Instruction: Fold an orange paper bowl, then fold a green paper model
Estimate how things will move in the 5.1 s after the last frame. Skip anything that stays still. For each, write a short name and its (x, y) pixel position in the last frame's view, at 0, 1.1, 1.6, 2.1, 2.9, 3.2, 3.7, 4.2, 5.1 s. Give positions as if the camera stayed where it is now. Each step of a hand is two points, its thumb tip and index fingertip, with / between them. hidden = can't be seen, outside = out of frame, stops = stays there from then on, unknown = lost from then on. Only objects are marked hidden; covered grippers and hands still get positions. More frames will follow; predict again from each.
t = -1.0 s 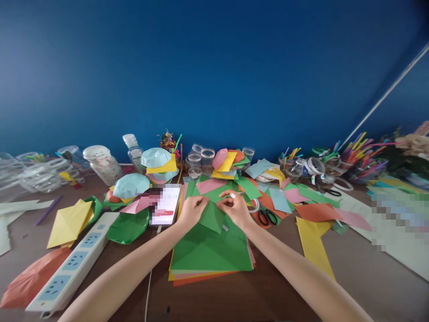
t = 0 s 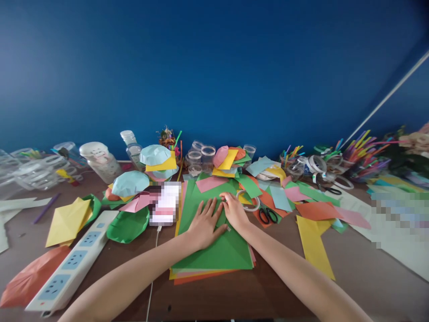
folded green paper: (221, 217) (219, 216) (220, 216) (220, 211) (217, 210) (216, 209) (212, 210) (213, 208) (218, 208)
left hand: (227, 229)/(223, 204) (222, 227)/(224, 210) (218, 220)/(221, 204) (215, 213)/(221, 204) (215, 213)/(216, 204) (214, 214)/(218, 195) (217, 219)/(217, 194) (215, 216)/(214, 196) (215, 215)/(215, 209)
right hand: (225, 202)/(218, 197) (223, 203)/(217, 199) (226, 204)/(219, 199) (227, 202)/(224, 197) (226, 205)/(224, 197) (222, 208)/(219, 198) (217, 213)/(218, 197) (220, 210)/(221, 195) (226, 211)/(223, 195)

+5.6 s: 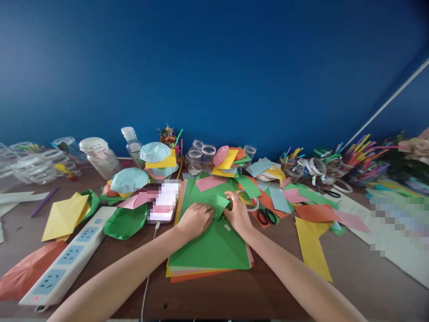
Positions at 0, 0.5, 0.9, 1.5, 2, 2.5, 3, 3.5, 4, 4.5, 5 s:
left hand: (214, 216)/(216, 214) (214, 219)/(219, 215) (215, 216)/(219, 215) (214, 211)/(217, 203) (213, 211)/(214, 203) (212, 211)/(213, 203) (212, 211)/(216, 204) (212, 211)/(215, 205) (211, 211)/(216, 205) (210, 212)/(216, 208) (213, 219)/(208, 219)
right hand: (228, 209)/(225, 194) (226, 210)/(226, 194) (229, 208)/(226, 195) (227, 211)/(220, 198) (224, 211)/(219, 200) (224, 211)/(221, 199) (227, 209)/(222, 200) (225, 211)/(221, 202) (222, 215)/(217, 203) (222, 204)/(222, 202) (219, 209)/(221, 204)

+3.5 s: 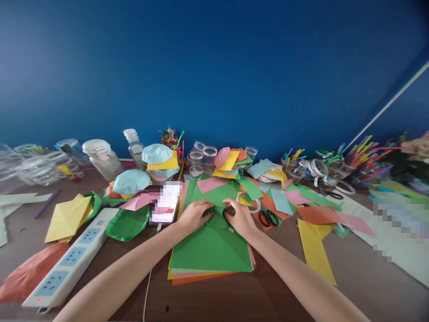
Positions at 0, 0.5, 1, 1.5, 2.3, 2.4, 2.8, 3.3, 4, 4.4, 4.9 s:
left hand: (214, 213)/(217, 207) (213, 212)/(218, 206) (212, 213)/(217, 209) (215, 220)/(209, 221) (216, 222)/(217, 221) (213, 227)/(220, 225) (212, 228)/(222, 227) (213, 228)/(221, 227) (214, 222)/(222, 214) stops
right hand: (227, 213)/(222, 203) (224, 217)/(218, 205) (224, 205)/(223, 203) (221, 210)/(222, 206) (225, 203)/(227, 201) (225, 204)/(227, 202) (223, 206)/(225, 203) (220, 217)/(223, 204) (220, 219)/(222, 205) (221, 219)/(223, 205) (221, 214)/(223, 204)

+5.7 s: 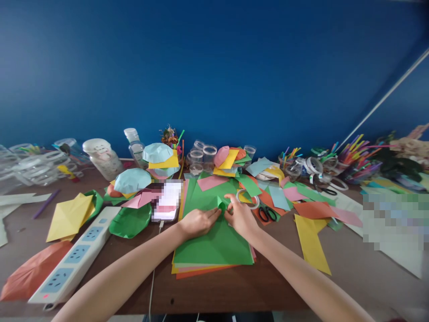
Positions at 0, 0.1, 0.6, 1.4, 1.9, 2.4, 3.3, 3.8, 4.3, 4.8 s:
right hand: (226, 211)/(223, 197) (225, 209)/(223, 195) (227, 211)/(225, 198) (229, 229)/(223, 224) (232, 226)/(225, 220) stops

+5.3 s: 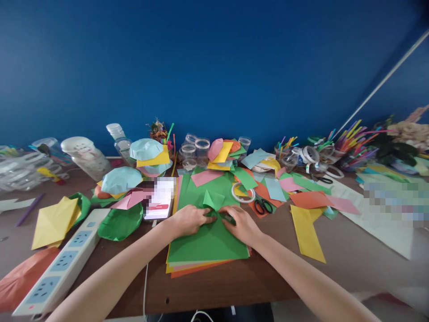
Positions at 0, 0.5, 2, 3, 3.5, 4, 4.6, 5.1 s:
left hand: (199, 221)/(217, 218) (200, 219)/(215, 218) (208, 213)/(216, 208) (213, 211)/(221, 194) (215, 206)/(220, 193) (215, 207)/(220, 195) stops
right hand: (225, 220)/(220, 213) (218, 216)/(214, 207) (226, 216)/(220, 212) (226, 215)/(219, 210) (226, 218)/(219, 212) (227, 223)/(218, 215) (228, 227)/(217, 220) (228, 229)/(216, 220)

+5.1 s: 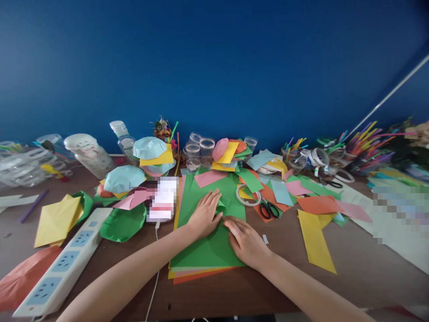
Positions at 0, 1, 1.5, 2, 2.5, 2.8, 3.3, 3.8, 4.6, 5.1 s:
left hand: (220, 212)/(223, 195) (220, 218)/(219, 196) (218, 221)/(222, 202) (218, 223)/(222, 203) (218, 223)/(224, 207) stops
right hand: (232, 233)/(220, 223) (231, 236)/(220, 230) (230, 236)/(220, 229) (230, 236)/(220, 229) (230, 236)/(220, 229) (230, 236)/(220, 230) (230, 235)/(221, 231) (227, 227)/(218, 222) (211, 192)/(211, 188) (212, 191)/(212, 187)

